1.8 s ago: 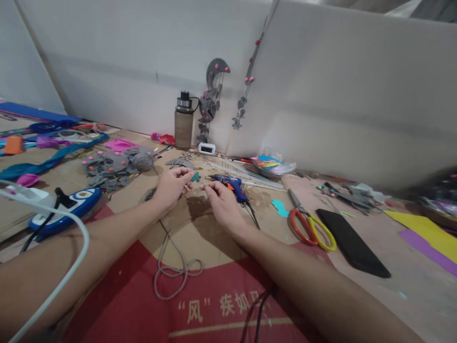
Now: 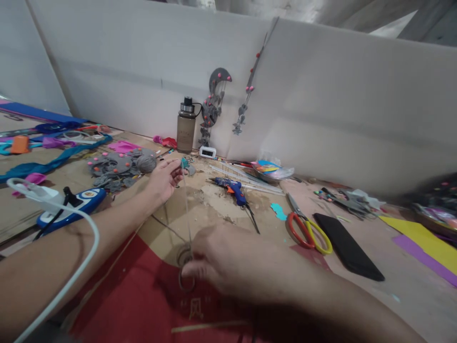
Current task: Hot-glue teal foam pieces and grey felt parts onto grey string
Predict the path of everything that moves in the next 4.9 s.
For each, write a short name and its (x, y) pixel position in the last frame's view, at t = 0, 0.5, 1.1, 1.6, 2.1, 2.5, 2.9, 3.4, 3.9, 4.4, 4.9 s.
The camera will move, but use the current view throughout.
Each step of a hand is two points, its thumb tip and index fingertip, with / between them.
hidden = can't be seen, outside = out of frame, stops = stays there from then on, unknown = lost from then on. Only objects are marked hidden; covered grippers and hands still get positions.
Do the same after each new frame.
blue hot glue gun: (233, 188) (233, 188) (240, 172) (232, 161) (225, 166) (220, 171) stops
left hand: (180, 161)/(179, 161) (182, 161)/(181, 162) (192, 166)/(189, 166) (188, 164)/(186, 165) (189, 164)/(187, 164) (192, 165)/(189, 165) stops
right hand: (183, 276)/(197, 281) (235, 179)/(241, 186) (237, 181)/(238, 183) (224, 176)/(230, 166) unknown

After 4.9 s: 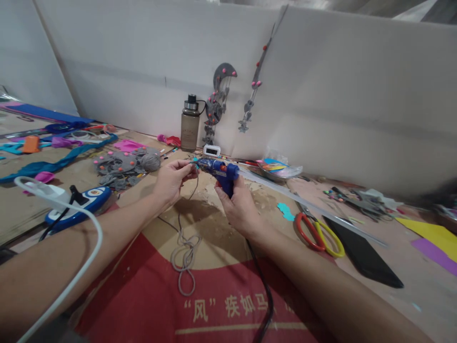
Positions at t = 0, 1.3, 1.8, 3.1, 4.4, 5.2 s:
blue hot glue gun: (224, 171) (226, 170) (225, 172) hidden (247, 186) (247, 186)
small teal foam piece: (196, 163) (198, 166) (196, 163) (199, 166) (212, 179) (212, 181)
left hand: (198, 164)/(194, 166) (199, 166)/(196, 168) (197, 164)/(194, 166) (199, 168)/(195, 169) (213, 180)/(212, 178) (214, 179)/(211, 181)

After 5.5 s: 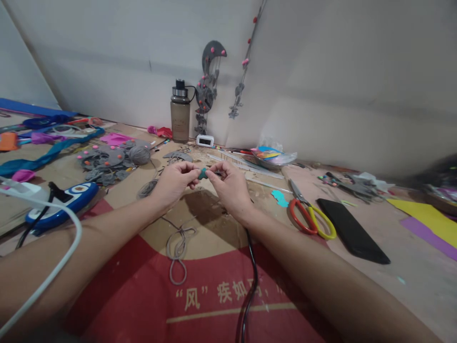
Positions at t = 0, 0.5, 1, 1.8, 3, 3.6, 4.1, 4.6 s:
blue hot glue gun: (238, 175) (238, 175) (238, 175) (238, 175) (238, 175) (229, 174) (238, 151) (214, 155)
small teal foam piece: (203, 173) (205, 177) (204, 181) (205, 185) (188, 164) (182, 160) (188, 161) (181, 155)
left hand: (204, 171)/(201, 173) (203, 176)/(202, 176) (203, 179)/(202, 181) (207, 181)/(206, 182) (189, 161)/(189, 163) (183, 155)/(181, 159) (186, 157)/(186, 162) (179, 150)/(178, 154)
right hand: (208, 171)/(209, 173) (209, 171)/(207, 171) (208, 176)/(207, 179) (209, 178)/(208, 181) (193, 190)/(188, 192) (224, 182)/(234, 179) (229, 168)/(230, 159) (208, 173)/(207, 168)

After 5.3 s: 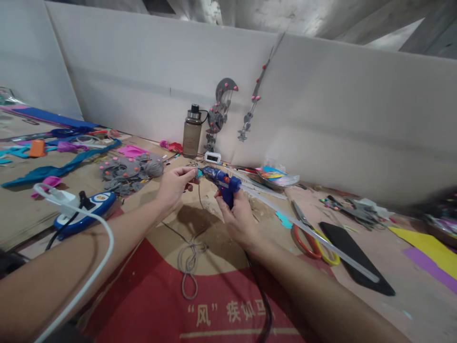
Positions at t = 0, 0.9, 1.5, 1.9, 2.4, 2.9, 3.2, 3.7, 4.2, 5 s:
blue hot glue gun: (225, 182) (226, 183) (226, 182) (225, 183) (226, 182) (225, 183) (226, 183) (225, 184) (239, 180) (247, 196)
small teal foam piece: (199, 174) (200, 174) (199, 174) (199, 174) (199, 174) (199, 174) (200, 174) (199, 175) (199, 174) (212, 185)
left hand: (200, 170)/(198, 172) (201, 170)/(199, 173) (200, 171)/(198, 172) (201, 170)/(198, 172) (201, 171)/(199, 173) (202, 170)/(199, 173) (201, 170)/(198, 173) (201, 170)/(199, 173) (200, 170)/(199, 172) (209, 184)/(211, 184)
right hand: (219, 195)/(218, 190) (219, 196)/(218, 190) (219, 197)/(220, 190) (219, 197)/(219, 191) (219, 197)/(220, 192) (219, 198)/(219, 192) (220, 198)/(219, 193) (219, 198)/(219, 193) (236, 188)/(236, 189) (216, 191)/(219, 188)

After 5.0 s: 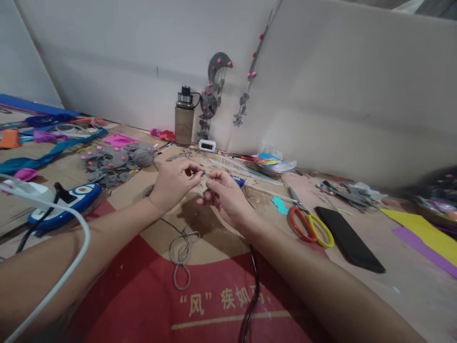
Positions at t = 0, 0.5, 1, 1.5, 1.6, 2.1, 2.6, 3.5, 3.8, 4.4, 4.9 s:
small teal foam piece: (204, 173) (207, 180) (208, 183) (208, 184) (208, 185) (209, 188) (206, 184) (206, 183) (205, 183) (198, 170) (187, 159)
left hand: (201, 172)/(202, 172) (206, 178)/(207, 178) (206, 181)/(208, 182) (206, 181)/(209, 181) (207, 182)/(211, 183) (207, 187)/(210, 187) (206, 181)/(205, 183) (207, 180)/(205, 181) (206, 178)/(204, 180) (196, 166)/(193, 168) (186, 157)/(185, 158)
right hand: (207, 179)/(211, 176) (212, 175)/(211, 177) (211, 177)/(211, 179) (211, 178)/(211, 182) (211, 180)/(212, 183) (210, 183)/(211, 186) (212, 181)/(212, 183) (211, 183)/(212, 185) (210, 182)/(211, 187) (199, 200)/(195, 200) (229, 186)/(239, 186)

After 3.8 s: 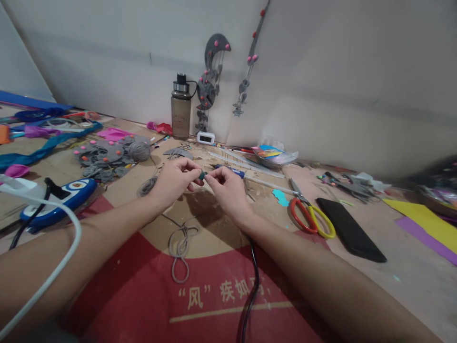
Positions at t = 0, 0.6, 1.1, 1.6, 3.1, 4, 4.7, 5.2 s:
blue hot glue gun: (239, 174) (239, 174) (230, 173) hidden (213, 158) (213, 159) (232, 160) (240, 162)
small teal foam piece: (202, 176) (195, 163) (183, 152) (183, 154) (187, 158) (186, 157) (185, 154) (192, 155)
left hand: (204, 171)/(202, 172) (193, 159)/(190, 160) (182, 149)/(180, 150) (180, 151)/(179, 153) (185, 154)/(182, 160) (185, 153)/(182, 159) (183, 152)/(182, 155) (189, 159)/(191, 155)
right hand: (207, 175)/(209, 180) (196, 193)/(192, 194) (228, 178)/(238, 178) unknown

